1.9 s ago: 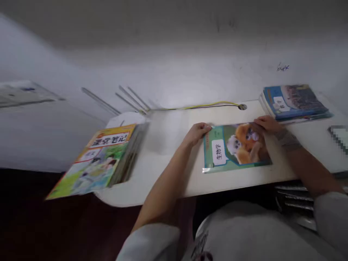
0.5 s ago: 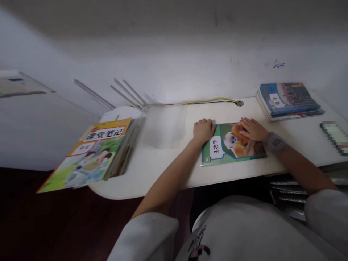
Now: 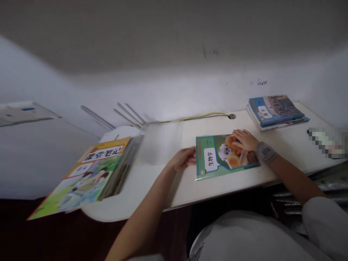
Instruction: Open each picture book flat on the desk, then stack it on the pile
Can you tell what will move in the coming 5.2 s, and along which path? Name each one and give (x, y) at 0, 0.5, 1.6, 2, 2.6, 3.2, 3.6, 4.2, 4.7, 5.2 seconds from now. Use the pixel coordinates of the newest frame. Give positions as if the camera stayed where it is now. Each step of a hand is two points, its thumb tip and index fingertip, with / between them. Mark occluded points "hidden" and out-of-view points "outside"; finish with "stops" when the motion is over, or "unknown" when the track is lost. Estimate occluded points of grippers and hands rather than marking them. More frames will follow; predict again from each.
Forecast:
green biology textbook with monkeys on the cover: (226, 154) (229, 155) (288, 99) (279, 98) (271, 104) (245, 111) stops
clear plastic book cover: (160, 144) (160, 144) (160, 144) (160, 144) (160, 144) (160, 144) (160, 142) (203, 124) (216, 157) (229, 151)
yellow and green class notes book: (86, 174) (86, 174) (86, 174) (86, 174) (86, 174) (86, 174) (86, 174) (86, 174) (86, 174) (77, 179)
right hand: (233, 143)/(232, 134) (233, 143)/(231, 135) (292, 108)/(291, 104) (289, 109)/(286, 107) (270, 108)/(269, 102) (223, 145)/(221, 139) (223, 145)/(221, 139) (224, 144)/(224, 128) (248, 173)/(238, 169) (233, 187)/(226, 175)

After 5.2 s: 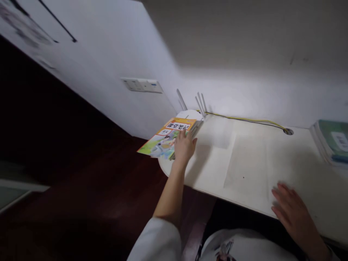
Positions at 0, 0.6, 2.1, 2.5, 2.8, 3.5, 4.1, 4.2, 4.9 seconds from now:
clear plastic book cover: (261, 167) (261, 167) (261, 167) (261, 167) (261, 167) (261, 167) (261, 167) (261, 167) (306, 167)
yellow and green class notes book: (167, 138) (175, 121) (244, 162) (245, 162) (247, 162) (245, 163) (251, 161) (253, 160) (258, 163)
left hand: (195, 139)/(190, 131) (170, 137)/(170, 134) (229, 159)/(228, 151) (229, 162)/(227, 155) (235, 165)/(236, 158) (232, 164)/(226, 156) (267, 183)/(261, 157) (275, 186)/(287, 171) (295, 194)/(302, 185)
right hand: (274, 209)/(270, 193) (263, 205)/(259, 190) (267, 203)/(263, 191) (266, 204)/(263, 193) (267, 205)/(263, 193) (268, 203)/(263, 193) (271, 202)/(266, 191) (287, 195)/(284, 184) (310, 194)/(309, 180)

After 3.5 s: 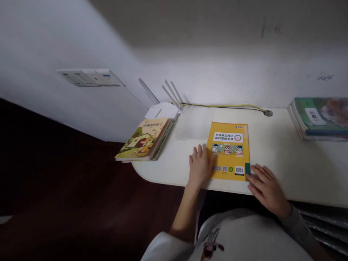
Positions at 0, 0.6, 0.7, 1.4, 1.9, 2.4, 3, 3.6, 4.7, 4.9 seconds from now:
clear plastic book cover: (261, 152) (261, 152) (261, 152) (282, 146) (284, 146) (286, 147) (287, 148) (286, 148) stops
yellow and green class notes book: (228, 151) (233, 148) (236, 147) (245, 149) (248, 150) (249, 151) (250, 153) (250, 152) stops
left hand: (214, 155)/(207, 148) (247, 169)/(239, 144) (256, 169)/(266, 153) (275, 172)/(281, 163) (282, 172)/(285, 163) (283, 173)/(285, 164) (282, 177)/(287, 171) (261, 176)/(272, 165) (261, 174)/(273, 166) (264, 174)/(274, 167)
right hand: (251, 186)/(246, 177) (254, 184)/(249, 175) (268, 175)/(265, 165) (288, 170)/(287, 158) (294, 171)/(291, 157) (298, 173)/(294, 159) (300, 172)/(294, 160) (291, 171)/(292, 159) (286, 171)/(287, 162) (286, 171)/(287, 162)

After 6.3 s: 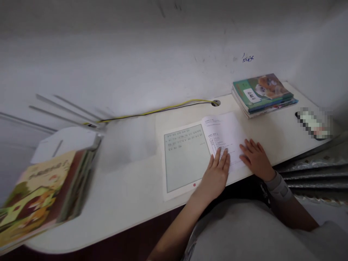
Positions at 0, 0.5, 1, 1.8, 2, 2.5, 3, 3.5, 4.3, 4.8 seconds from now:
clear plastic book cover: (240, 134) (240, 135) (218, 148) (218, 148) (214, 148) (215, 149) (209, 149) (211, 149) (210, 152) (208, 152)
yellow and green class notes book: (206, 152) (207, 152) (210, 150) (210, 148) (212, 147) (211, 150) stops
left hand: (221, 171)/(229, 157) (230, 172)/(234, 156) (182, 165)/(169, 151) (186, 162)/(178, 145) (188, 163)/(190, 154) (165, 180)/(170, 160) (154, 173)/(161, 163) (181, 155)/(172, 143) (165, 153)/(164, 145) (161, 162)/(166, 148)
right hand: (241, 157)/(240, 146) (241, 157)/(240, 147) (230, 154)/(225, 143) (230, 156)/(227, 144) (231, 155)/(227, 144) (231, 156)/(228, 145) (231, 156)/(227, 145) (231, 156)/(228, 144) (216, 161)/(215, 143) (215, 169)/(217, 148)

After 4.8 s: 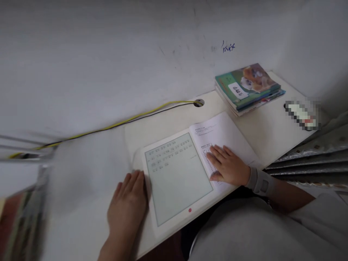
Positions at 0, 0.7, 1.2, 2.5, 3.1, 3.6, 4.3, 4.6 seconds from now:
left hand: (141, 185)/(145, 167) (149, 193)/(143, 178) (143, 198)/(140, 181) (139, 199)/(142, 184) (138, 199)/(141, 185) (141, 197)/(143, 185) (142, 217)/(138, 190) (138, 210)/(135, 194)
right hand: (209, 180)/(207, 155) (209, 166)/(206, 150) (217, 163)/(213, 147) (212, 168)/(208, 152) (213, 167)/(209, 150) (217, 164)/(213, 148) (223, 177)/(217, 162) (225, 174)/(220, 161)

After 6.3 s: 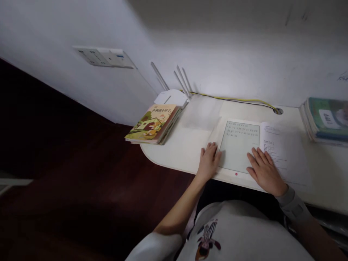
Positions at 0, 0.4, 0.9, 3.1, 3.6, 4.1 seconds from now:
clear plastic book cover: (256, 151) (260, 152) (260, 152) (260, 152) (232, 145) (229, 143)
yellow and green class notes book: (258, 150) (255, 148) (272, 151) (266, 152) (272, 153) (268, 153)
left hand: (220, 153)/(221, 148) (272, 186)/(265, 154) (230, 154)/(229, 140) (241, 155)/(241, 149) (229, 159)/(231, 149) (231, 160)/(231, 147)
right hand: (248, 168)/(247, 155) (274, 157)/(263, 145) (316, 166)/(308, 157) (237, 174)/(233, 153) (240, 165)/(238, 149) (238, 164)/(237, 148)

